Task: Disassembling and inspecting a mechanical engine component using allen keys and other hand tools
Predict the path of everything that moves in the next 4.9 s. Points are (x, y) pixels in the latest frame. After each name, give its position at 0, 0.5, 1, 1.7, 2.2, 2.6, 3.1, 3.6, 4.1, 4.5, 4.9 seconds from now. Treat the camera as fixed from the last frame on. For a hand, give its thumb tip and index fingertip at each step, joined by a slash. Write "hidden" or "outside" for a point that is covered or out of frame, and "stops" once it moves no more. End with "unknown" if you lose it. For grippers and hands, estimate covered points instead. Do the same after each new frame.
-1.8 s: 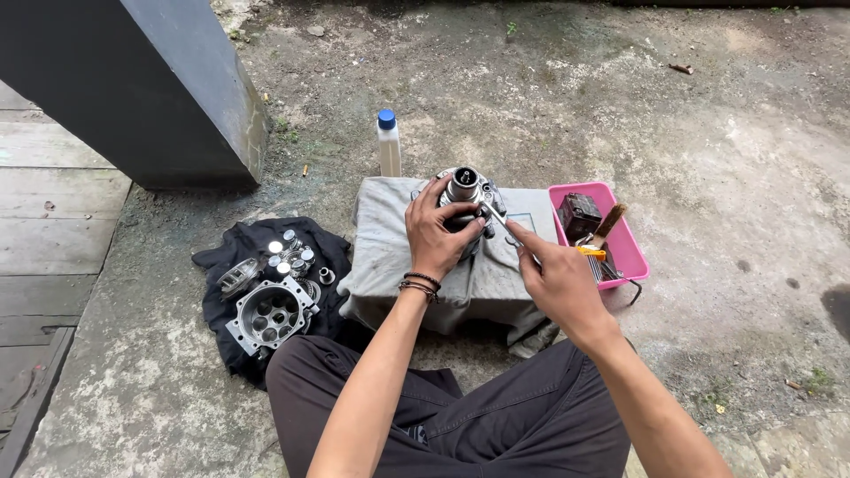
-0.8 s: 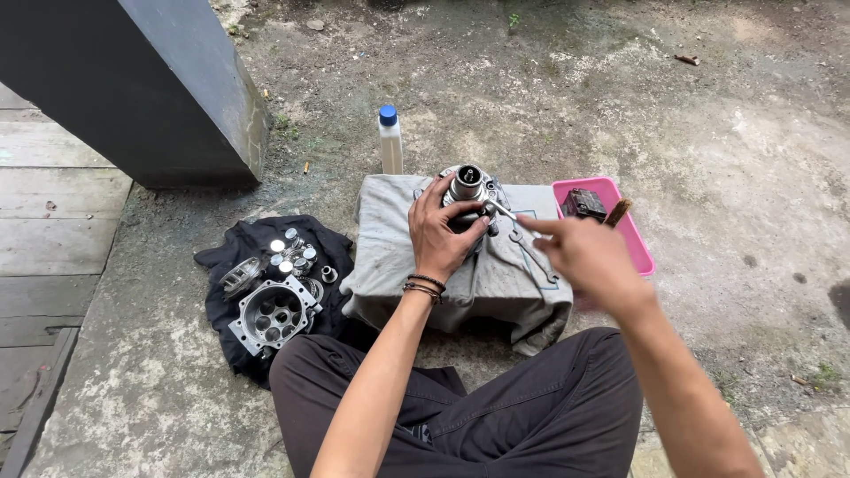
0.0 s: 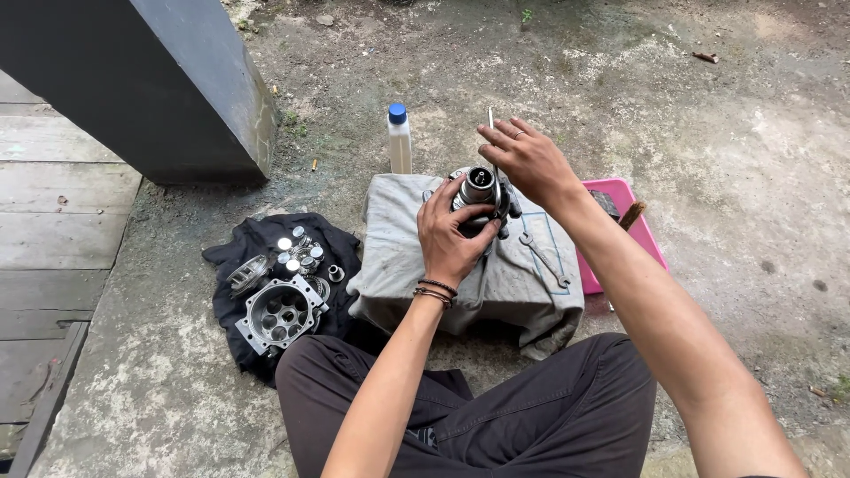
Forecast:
long silver allen key: (494, 150) (536, 171) (539, 229) (533, 232) (532, 231) (523, 234) (506, 246) (526, 230) (516, 234) stops
right hand: (500, 151)/(482, 147) (542, 194)/(551, 193) (547, 239)/(536, 234) (537, 237)/(529, 228) (536, 234)/(526, 221) (528, 244)/(503, 213) (495, 258)/(477, 232) (527, 242)/(516, 203) (516, 248)/(502, 212) (515, 251)/(506, 216) (508, 246)/(501, 214)

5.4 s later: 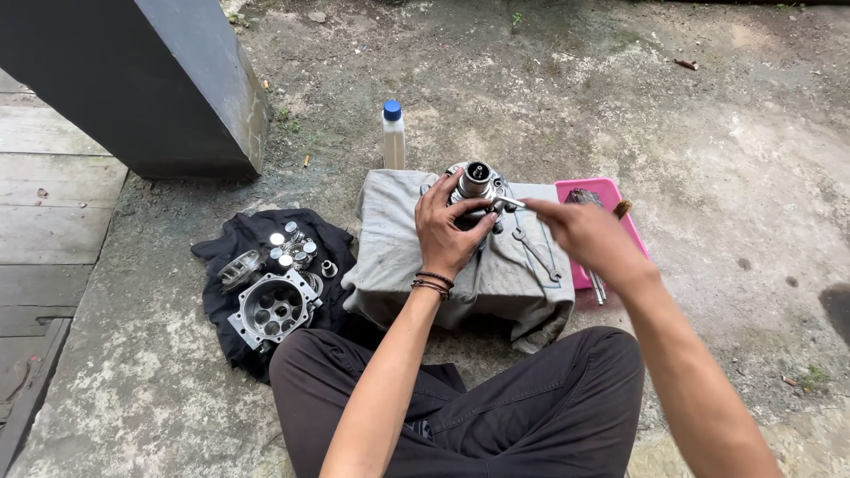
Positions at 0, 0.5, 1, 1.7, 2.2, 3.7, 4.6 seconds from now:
long silver allen key: (530, 206) (491, 150) (516, 155) (533, 215) (526, 219) (526, 176) (536, 181)
right hand: (543, 221)/(522, 204) (496, 157)/(481, 149) (527, 155)/(529, 152) (532, 226)/(517, 208) (528, 230)/(514, 210) (530, 178)/(529, 173) (544, 192)/(547, 188)

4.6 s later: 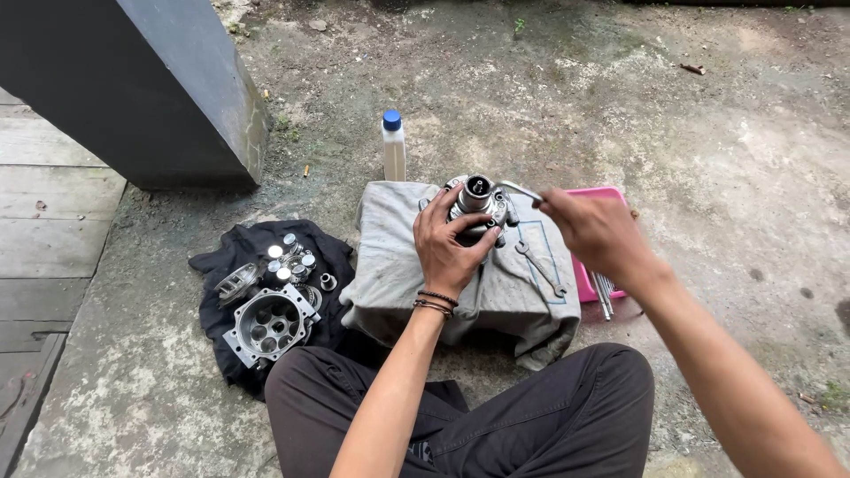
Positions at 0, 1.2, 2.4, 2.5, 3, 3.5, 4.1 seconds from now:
long silver allen key: (537, 197) (506, 256) (524, 234) (523, 235) (518, 239) (510, 239) (507, 241)
right hand: (545, 208)/(548, 204) (514, 269)/(505, 253) (533, 245)/(508, 223) (531, 245)/(505, 224) (519, 254)/(498, 224) (501, 258)/(493, 225) (500, 257)/(491, 224)

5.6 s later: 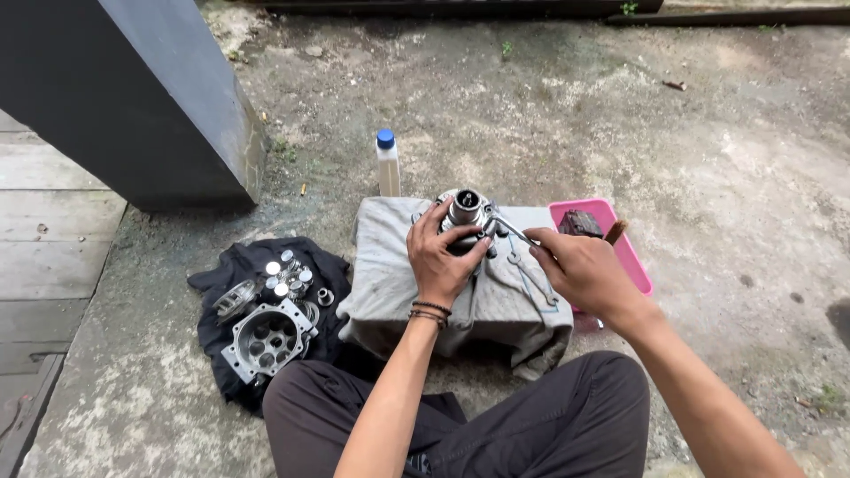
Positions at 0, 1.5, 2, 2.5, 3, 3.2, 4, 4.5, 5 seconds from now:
long silver allen key: (527, 240) (497, 252) (525, 231) (478, 173) (523, 165) (540, 201) (514, 245) (506, 246) (496, 248)
right hand: (536, 252)/(530, 237) (492, 262)/(492, 241) (537, 240)/(524, 232) (484, 175)/(471, 173) (529, 167)/(529, 166) (553, 227)/(544, 203) (525, 269)/(507, 241) (515, 267)/(501, 243) (503, 272)/(492, 242)

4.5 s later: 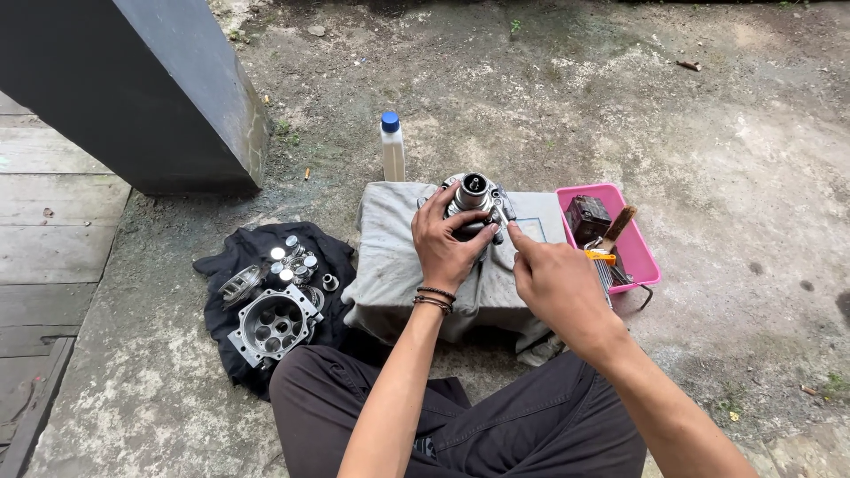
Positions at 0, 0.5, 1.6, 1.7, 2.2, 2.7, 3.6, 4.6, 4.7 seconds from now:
long silver allen key: (513, 234) (502, 236) (492, 160) (484, 156) (516, 163) (544, 206) (511, 232) (502, 233) (502, 232)
right hand: (522, 256)/(508, 231) (509, 260)/(498, 230) (496, 162)/(484, 163) (492, 160)/(478, 162) (527, 151)/(519, 148) (550, 231)/(546, 217) (521, 256)/(507, 232) (503, 253)/(496, 228) (505, 254)/(495, 229)

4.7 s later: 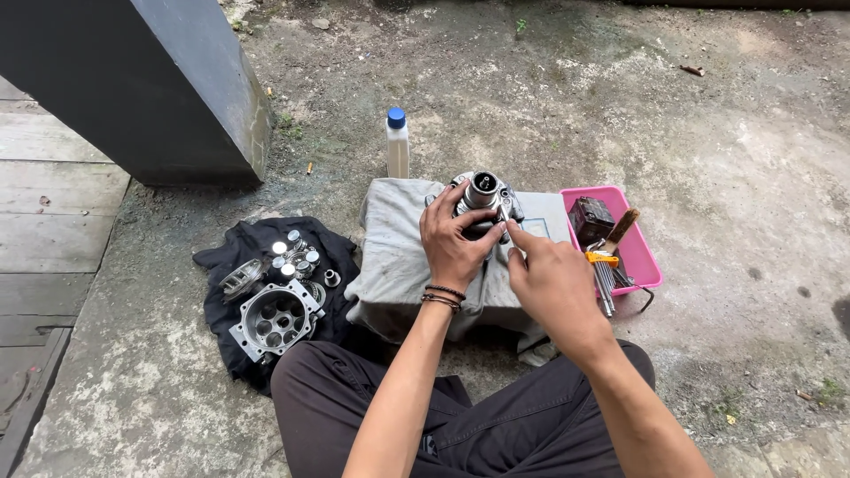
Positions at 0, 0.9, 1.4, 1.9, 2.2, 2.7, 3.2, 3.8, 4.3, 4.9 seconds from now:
long silver allen key: (510, 234) (543, 216) (539, 206) (535, 197) (500, 158) (517, 151) (543, 224) (523, 233) (507, 265) (508, 167)
right hand: (513, 255)/(503, 230) (550, 223)/(542, 217) (548, 212)/(536, 210) (541, 201)/(527, 200) (508, 172)/(497, 173) (519, 157)/(514, 156) (543, 233)/(553, 238) (518, 238)/(527, 259) (501, 236)/(497, 254) (509, 176)/(504, 167)

